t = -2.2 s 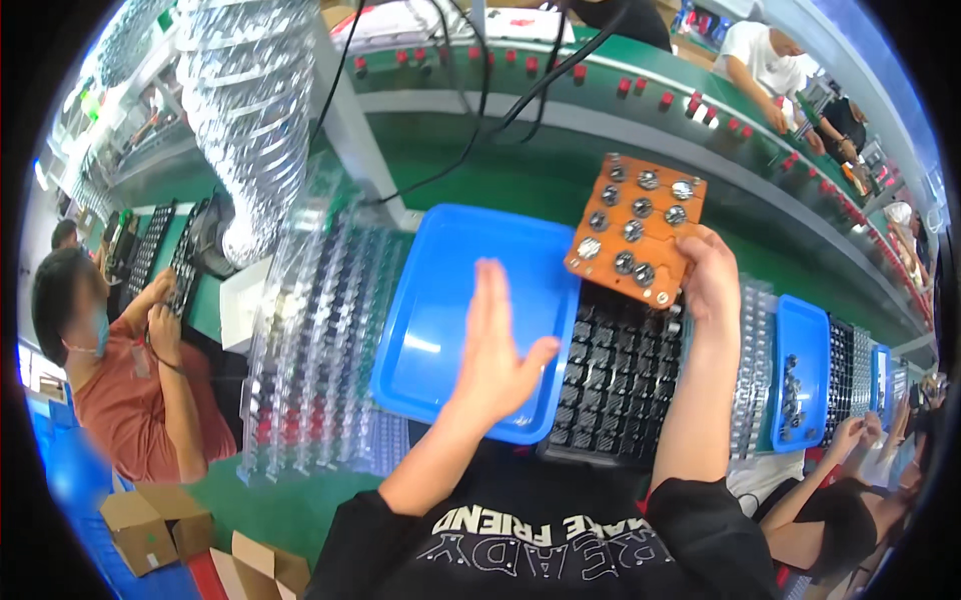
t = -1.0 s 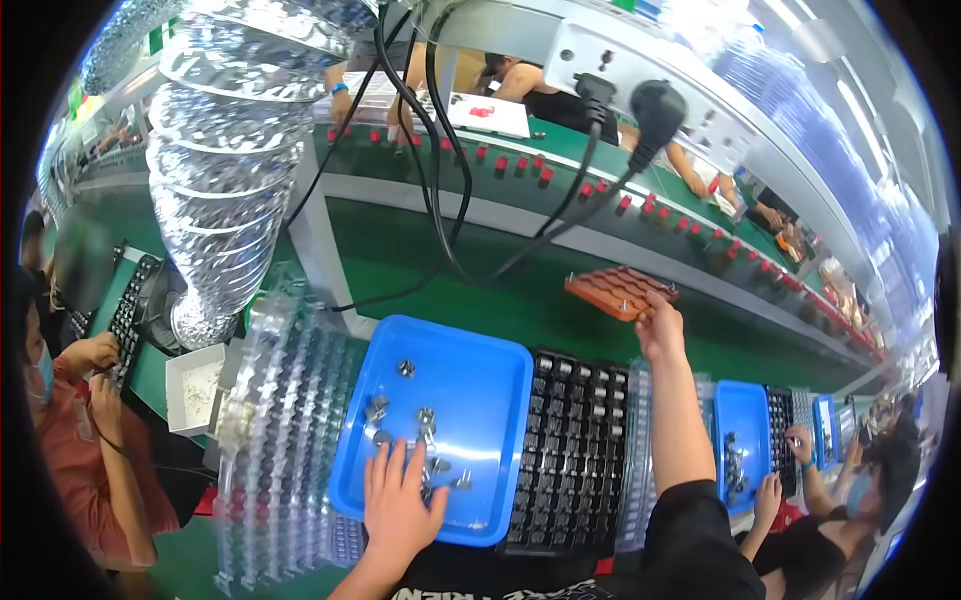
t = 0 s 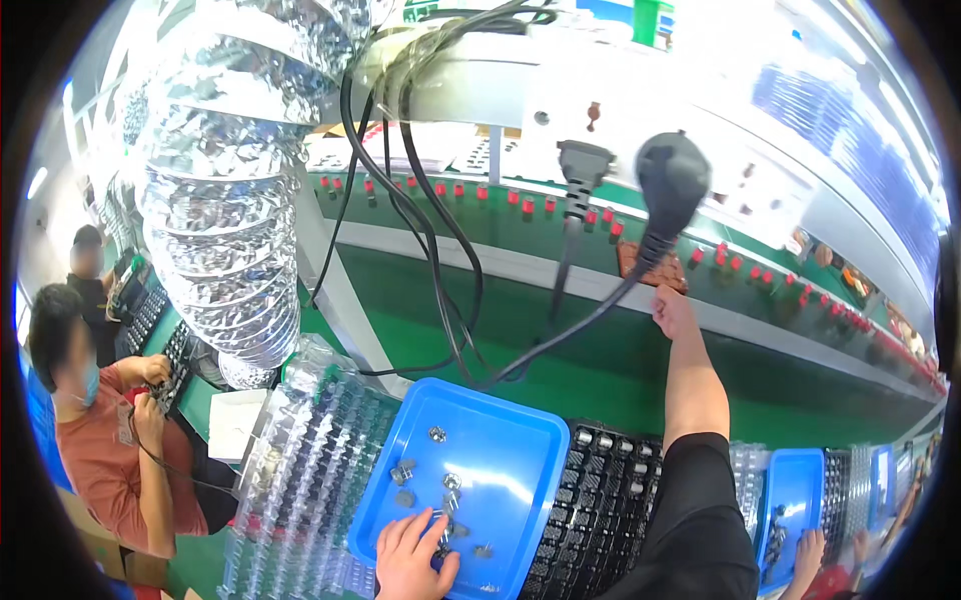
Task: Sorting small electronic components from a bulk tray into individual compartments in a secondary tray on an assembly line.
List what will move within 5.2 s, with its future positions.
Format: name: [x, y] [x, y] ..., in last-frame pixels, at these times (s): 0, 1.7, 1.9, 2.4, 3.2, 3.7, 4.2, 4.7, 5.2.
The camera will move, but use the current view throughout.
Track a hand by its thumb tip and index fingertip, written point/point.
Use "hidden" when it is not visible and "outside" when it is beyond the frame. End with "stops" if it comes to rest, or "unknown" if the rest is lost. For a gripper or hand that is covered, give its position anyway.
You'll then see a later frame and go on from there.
orange fixture board: [652, 267] [705, 326] stops
round gray pinned component: hidden [433, 509] [455, 520] [548, 555] [561, 597] [555, 598] outside [652, 519] [648, 521]
small silver cylinder: hidden hidden outside [721, 591] outside outside outside hidden hidden
left hand: [450, 555]/[442, 524] [433, 519]/[436, 490] [455, 529]/[460, 503] [535, 563]/[553, 534] [550, 591]/[567, 578] [545, 595]/[562, 580] outside/[557, 585] [485, 552]/[497, 524] [443, 525]/[465, 502]
right hand: [650, 289]/[650, 289] outside/[723, 599] outside [721, 592]/[721, 589] outside/[576, 589] outside/[570, 594] outside [654, 529]/[659, 526] [712, 587]/[733, 567]

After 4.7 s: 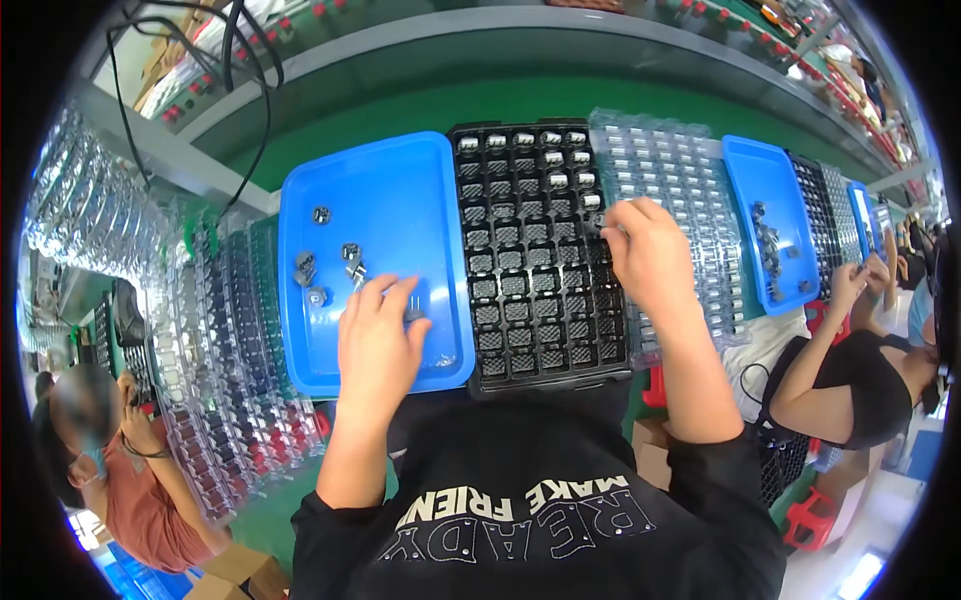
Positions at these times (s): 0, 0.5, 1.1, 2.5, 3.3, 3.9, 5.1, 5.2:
round gray pinned component: [411, 310] [402, 302] [391, 292] [442, 337] [460, 353] [607, 228] hidden hidden
round gray pinned component: [351, 270] [351, 270] [351, 270] [351, 270] [351, 270] hidden [389, 317] [411, 313]
small silver cylinder: hidden hidden hidden [481, 342] [493, 360] hidden hidden hidden
left hand: [423, 325]/[415, 283] [361, 311]/[368, 272] [389, 301]/[373, 264] [461, 350]/[450, 305] [484, 378]/[468, 330] [387, 294]/[379, 272] [382, 327]/[381, 297] [394, 322]/[395, 289]
right hand: [608, 235]/[611, 228] [716, 311]/[732, 282] [741, 324]/[743, 322] [470, 367]/[486, 326] [484, 380]/[501, 347] [610, 253]/[610, 249] [737, 260]/[737, 248] [745, 251]/[745, 240]

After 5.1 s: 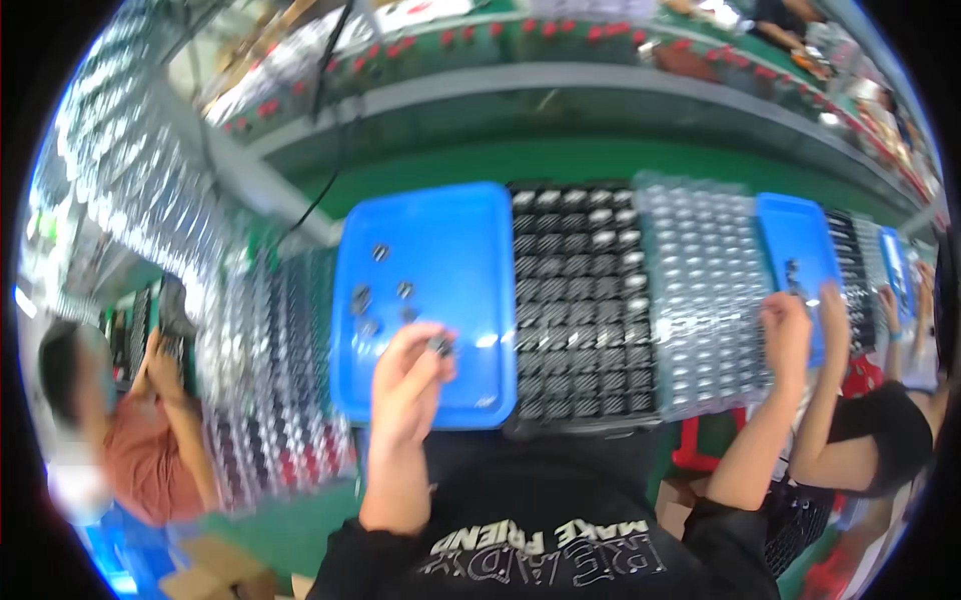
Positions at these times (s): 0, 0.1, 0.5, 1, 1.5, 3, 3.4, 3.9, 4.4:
round gray pinned component: [440, 345] [459, 344] [497, 364] [508, 400] [502, 404] hidden hidden hidden [623, 316]
round gray pinned component: [418, 375] [418, 375] [418, 375] [418, 375] [418, 375] [439, 352] [448, 357] [490, 366] [501, 415]
small silver cylinder: hidden hidden [615, 348] [530, 405] [523, 412] hidden hidden hidden hidden
small silver cylinder: hidden hidden hidden hidden hidden hidden hidden [622, 348] [519, 410]
left hand: [431, 353]/[434, 326] [444, 350]/[448, 320] [502, 386]/[507, 341] [495, 387]/[533, 382] [489, 388]/[530, 391] [426, 349]/[434, 338] [440, 341]/[460, 337] [480, 356]/[505, 348] [490, 370]/[520, 390]
right hand: [770, 316]/[771, 304] [778, 307]/[778, 296] [630, 348]/[624, 331] [521, 426]/[534, 393] [516, 427]/[522, 393] [767, 320]/[768, 319] [784, 323]/[782, 314] [631, 352]/[623, 328] [520, 414]/[518, 390]

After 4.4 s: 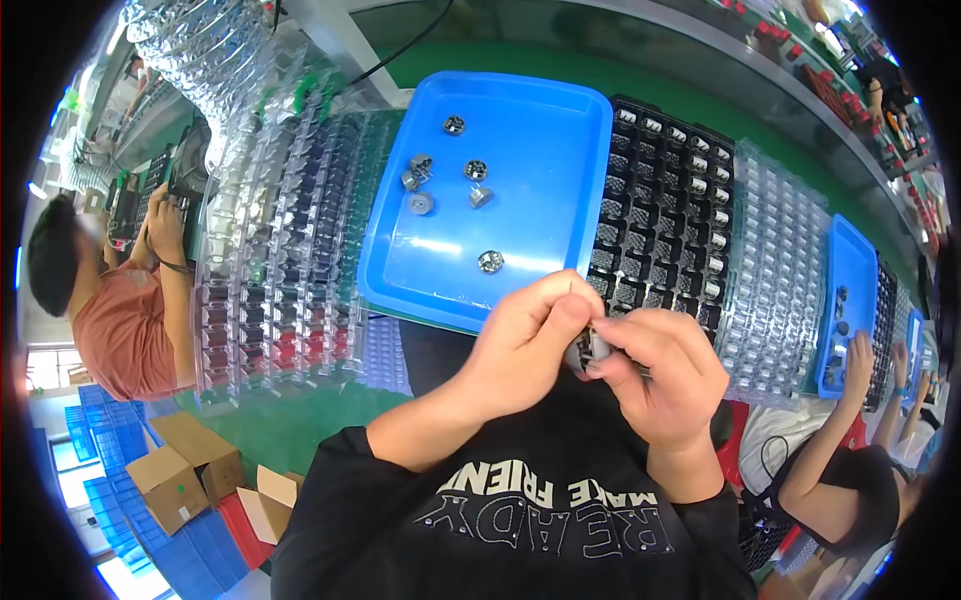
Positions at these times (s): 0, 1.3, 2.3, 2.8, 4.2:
round gray pinned component: [586, 348] [637, 309] hidden hidden hidden
round gray pinned component: [491, 261] [491, 261] [478, 244] [478, 244] [566, 313]
small silver cylinder: [599, 346] [623, 325] hidden hidden hidden
left hand: [581, 290]/[597, 322] [603, 338]/[608, 297] [483, 256]/[489, 232] [493, 262]/[493, 224] [570, 346]/[579, 286]
right hand: [595, 350]/[608, 322] [614, 332]/[637, 310] [796, 352]/[810, 349] [798, 360]/[802, 348] [561, 352]/[588, 308]

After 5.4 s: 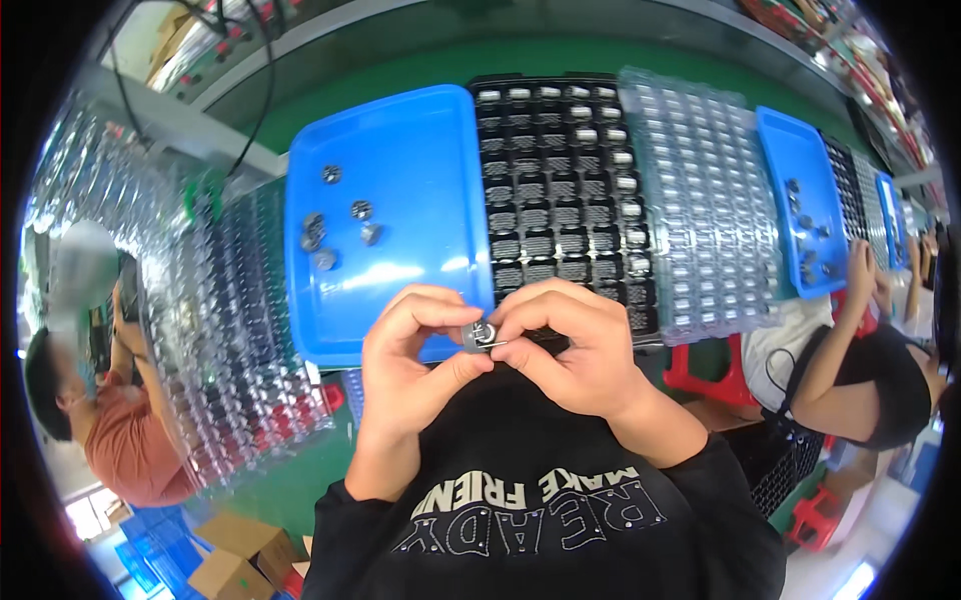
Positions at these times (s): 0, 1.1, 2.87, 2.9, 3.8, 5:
round gray pinned component: [480, 334] [649, 293] hidden hidden hidden hidden
round gray pinned component: [371, 234] hidden [366, 277] [366, 289] [460, 323] hidden
left hand: [489, 366]/[469, 309] [274, 243]/[261, 232] [385, 282]/[384, 247] [381, 292]/[380, 257] [472, 335]/[472, 284] [379, 229]/[376, 222]
right hand: [501, 351]/[511, 336] [657, 306]/[658, 287] [777, 251]/[779, 239] [764, 246]/[764, 234] [479, 331]/[474, 301] [626, 272]/[631, 269]

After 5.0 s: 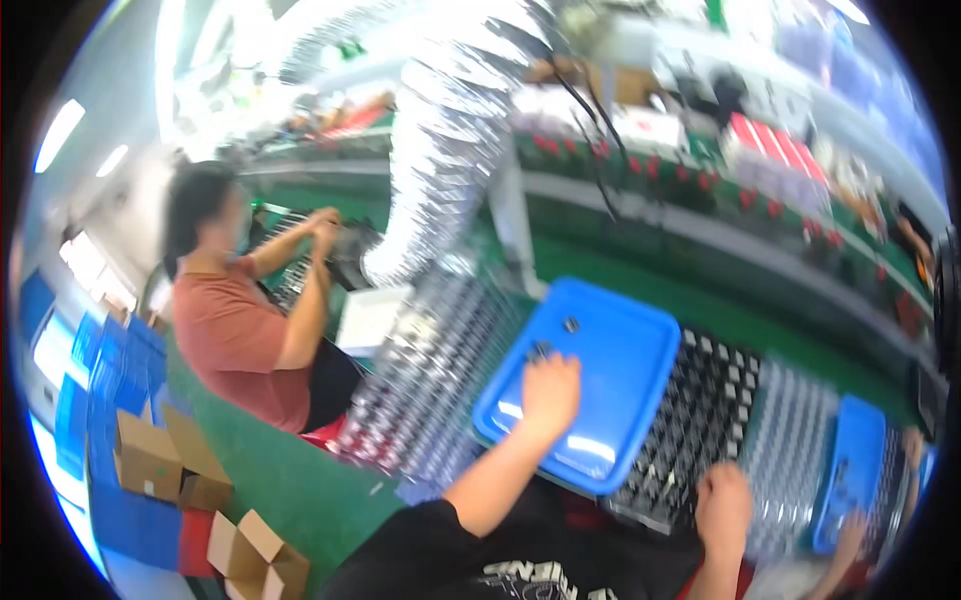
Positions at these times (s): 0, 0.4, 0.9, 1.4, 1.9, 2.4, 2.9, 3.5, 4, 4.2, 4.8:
round gray pinned component: hidden hidden [547, 392] [572, 401] [579, 415] [624, 434] [632, 459] [634, 465] [685, 489] [682, 485] [672, 472]
round gray pinned component: [521, 368] [521, 368] [521, 368] [521, 368] [521, 368] [521, 368] [521, 368] [521, 368] [529, 371] [534, 380] [546, 388]
small silver cylinder: hidden hidden hidden hidden hidden [712, 470] [641, 464] [648, 464] hidden hidden hidden
left hand: [565, 375]/[564, 368] [573, 401]/[577, 387] [559, 399]/[563, 382] [583, 406]/[590, 392] [587, 422]/[587, 405] [621, 439]/[634, 413] [625, 462]/[644, 433] [636, 474]/[648, 448] [531, 382]/[536, 358] [532, 385]/[535, 370] [545, 392]/[548, 375]
right hand: [705, 481]/[710, 481] [716, 491]/[718, 483] [700, 550]/[711, 539] [782, 543]/[792, 542] [783, 553]/[787, 546] [714, 475]/[720, 458] [630, 474]/[649, 450] [641, 475]/[656, 469] [705, 491]/[711, 486] [696, 499]/[699, 496] [789, 523]/[797, 523]

